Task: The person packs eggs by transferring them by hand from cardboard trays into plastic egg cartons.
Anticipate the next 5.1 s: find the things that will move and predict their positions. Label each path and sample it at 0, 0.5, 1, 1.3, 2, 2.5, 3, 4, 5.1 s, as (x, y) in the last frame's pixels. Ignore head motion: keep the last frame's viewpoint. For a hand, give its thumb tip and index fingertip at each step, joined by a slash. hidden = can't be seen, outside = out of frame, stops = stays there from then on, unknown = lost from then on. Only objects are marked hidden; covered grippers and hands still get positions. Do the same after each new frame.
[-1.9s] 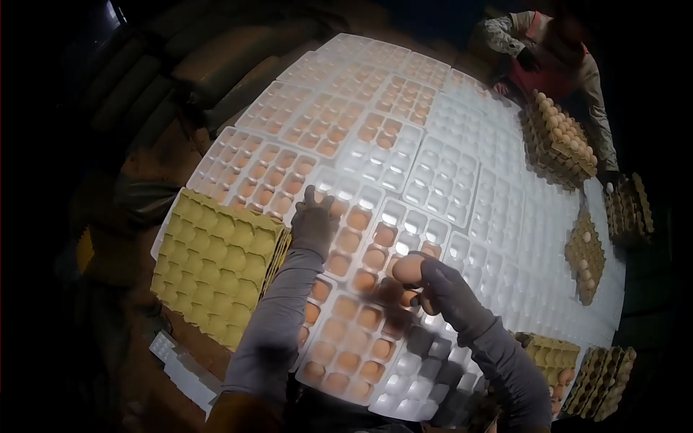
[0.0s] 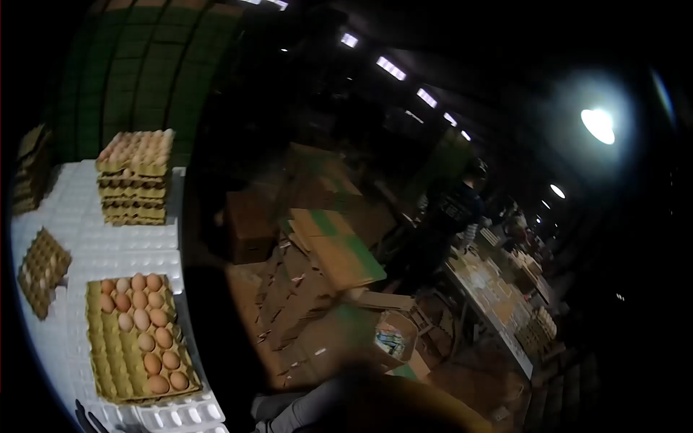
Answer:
yellow cardboard egg tray: (135, 338) (138, 333) (130, 338) (130, 338) (130, 338) (130, 338) (130, 338) (130, 338) (128, 350)
handful of eggs: hidden hidden hidden (89, 294) (113, 315) (110, 301) outside hidden hidden
handful of eggs: hidden hidden (105, 287) (101, 274) (115, 256) (135, 274) (103, 338) hidden hidden

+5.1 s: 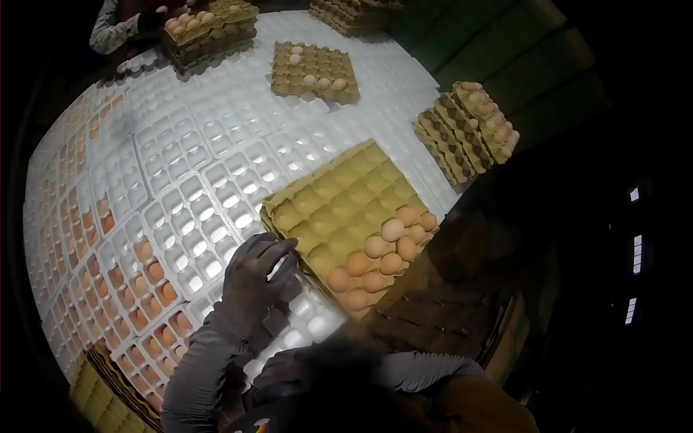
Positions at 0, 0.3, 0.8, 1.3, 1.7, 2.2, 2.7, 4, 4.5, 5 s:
yellow cardboard egg tray: (349, 225) (356, 212) stops
handful of eggs: hidden (354, 280) (360, 297) (354, 272) (229, 309) (100, 259) (101, 204) hidden hidden hidden
handful of eggs: hidden (390, 241) (360, 264) (390, 239) (381, 247) (120, 240) (121, 192) hidden hidden hidden
handful of eggs: hidden hidden hidden hidden hidden hidden hidden (409, 226) (409, 244) (387, 284)
handful of eggs: hidden hidden hidden hidden hidden hidden hidden (403, 216) (420, 220) (411, 226)
left hand: (287, 266)/(287, 241) (352, 285)/(345, 256) (366, 306)/(350, 289) (373, 286)/(365, 274) (252, 311)/(222, 299) (113, 258)/(104, 249) (109, 191)/(103, 180) (412, 231)/(406, 209) (417, 254)/(403, 242) (378, 270)/(383, 259)
right hand: (285, 391)/(263, 383) (392, 269)/(384, 256) (370, 273)/(361, 254) (399, 260)/(392, 255) (394, 264)/(375, 250) (127, 258)/(120, 237) (117, 198)/(111, 187) (416, 215)/(407, 196) (437, 225)/(429, 207) (426, 240)/(418, 223)

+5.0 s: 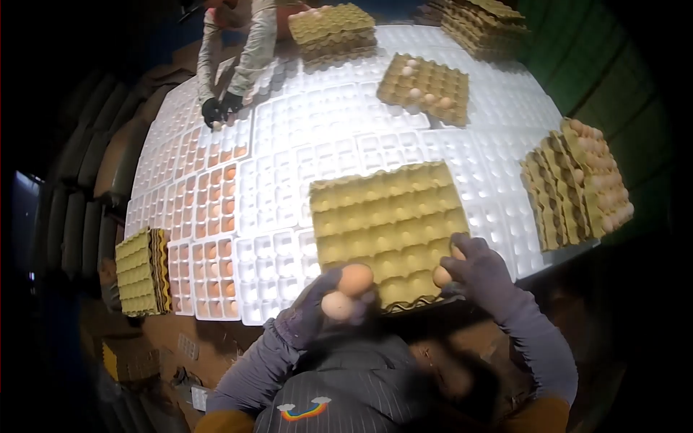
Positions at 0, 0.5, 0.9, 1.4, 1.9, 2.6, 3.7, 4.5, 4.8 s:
yellow cardboard egg tray: (390, 233) (390, 233) (390, 233) (390, 233) (392, 238) (197, 221) (135, 269) stops
handful of eggs: (346, 292) (204, 170) (221, 137) (259, 137) hidden hidden hidden hidden hidden
handful of eggs: (448, 266) (257, 175) (249, 126) (282, 128) stops
handful of eggs: hidden hidden hidden hidden hidden hidden (326, 191) (330, 209) (315, 212)
handful of eggs: hidden hidden hidden hidden hidden hidden (354, 185) (353, 180) (358, 205)
left hand: (336, 271)/(366, 272) (208, 167)/(207, 162) (230, 137)/(227, 127) (270, 133)/(265, 123) (265, 185)/(263, 162) (180, 297)/(156, 282) (320, 198)/(321, 179) (339, 225)/(331, 202) (322, 216)/(327, 202)
right hand: (451, 287)/(448, 263) (243, 184)/(251, 167) (243, 131)/(245, 123) (284, 121)/(280, 109) (452, 213)/(472, 199) (237, 309)/(251, 274) (308, 308)/(299, 293) (353, 173)/(347, 164) (359, 206)/(357, 195)

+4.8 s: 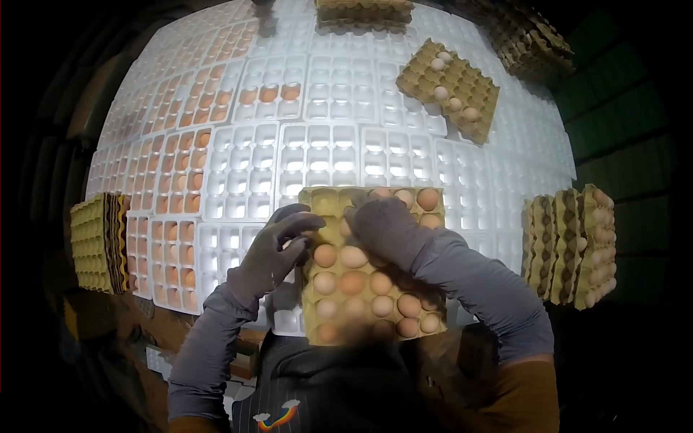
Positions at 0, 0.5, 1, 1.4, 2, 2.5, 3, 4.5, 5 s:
handful of eggs: (301, 232) (293, 248) (239, 174) (214, 109) (243, 127) (243, 138) (243, 138) (243, 138) hidden
handful of eggs: (352, 222) (354, 249) (324, 171) (282, 93) (277, 110) (277, 110) (277, 110) (277, 110) hidden
handful of eggs: hidden hidden hidden hidden hidden hidden (364, 219) (208, 194) (207, 172)
handful of eggs: hidden hidden hidden hidden hidden hidden (430, 199) (272, 177) (234, 155)
left hand: (310, 240)/(318, 221) (304, 265)/(300, 240) (248, 191)/(239, 167) (227, 115)/(221, 101) (250, 124)/(251, 105) (335, 199)/(339, 183) (382, 200)/(378, 198) (209, 194)/(214, 187) (214, 182)/(212, 165)
right hand: (353, 228)/(353, 212) (359, 265)/(356, 246) (302, 183)/(317, 166) (268, 104)/(268, 93) (270, 114)/(273, 88) (405, 204)/(402, 182) (432, 202)/(433, 185) (270, 181)/(278, 173) (231, 162)/(229, 147)

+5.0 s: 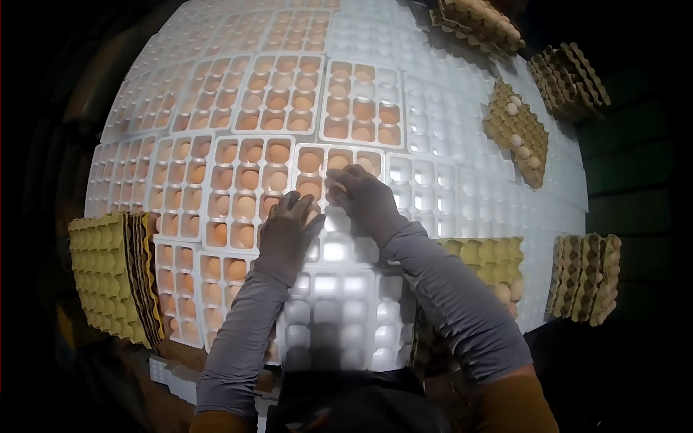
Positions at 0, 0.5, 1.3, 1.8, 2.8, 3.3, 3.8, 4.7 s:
handful of eggs: (303, 204) (336, 220) hidden hidden hidden hidden hidden hidden
handful of eggs: (342, 186) (372, 202) hidden hidden hidden hidden hidden hidden
handful of eggs: hidden hidden (468, 331) (471, 324) (517, 296) (289, 240) (299, 285) hidden
handful of eggs: hidden hidden (493, 323) (537, 296) (554, 311) (375, 231) (362, 262) hidden
left hand: (315, 218)/(310, 195) (343, 220)/(345, 196) (476, 327)/(473, 314) (472, 336)/(471, 315) (515, 316)/(511, 294) (308, 256)/(296, 236) (318, 296)/(312, 272) (451, 356)/(459, 340)
right hand: (338, 194)/(333, 174) (471, 253)/(467, 225) (493, 328)/(496, 306) (534, 309)/(529, 285) (570, 310)/(543, 292) (373, 266)/(368, 241) (351, 275)/(350, 253) (494, 345)/(494, 327)

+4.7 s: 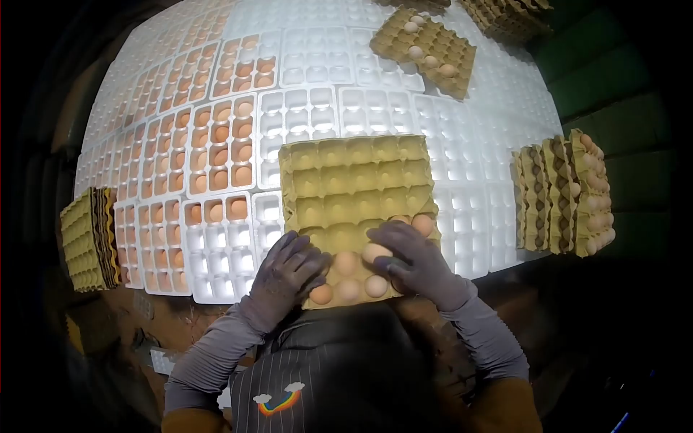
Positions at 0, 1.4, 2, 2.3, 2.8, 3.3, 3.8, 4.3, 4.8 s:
handful of eggs: (314, 271) (188, 273) (189, 263) (203, 250) hidden hidden hidden hidden hidden
handful of eggs: (379, 253) (246, 262) (220, 239) (219, 262) hidden hidden hidden hidden hidden
handful of eggs: hidden hidden hidden hidden (402, 234) (416, 249) (403, 257) (396, 293) (186, 285)
handful of eggs: hidden hidden hidden hidden (425, 227) (443, 244) (447, 262) (458, 269) (232, 271)
left hand: (318, 276)/(320, 252) (205, 278)/(191, 260) (206, 271)/(194, 250) (222, 253)/(215, 230) (404, 233)/(411, 213) (425, 266)/(421, 248) (409, 261)/(400, 243) (403, 314)/(384, 292) (202, 294)/(189, 280)
right hand: (376, 262)/(371, 237) (253, 284)/(240, 255) (220, 256)/(207, 230) (236, 280)/(220, 255) (431, 225)/(429, 200) (445, 258)/(442, 238) (446, 278)/(442, 261) (477, 260)/(436, 245) (239, 299)/(231, 284)

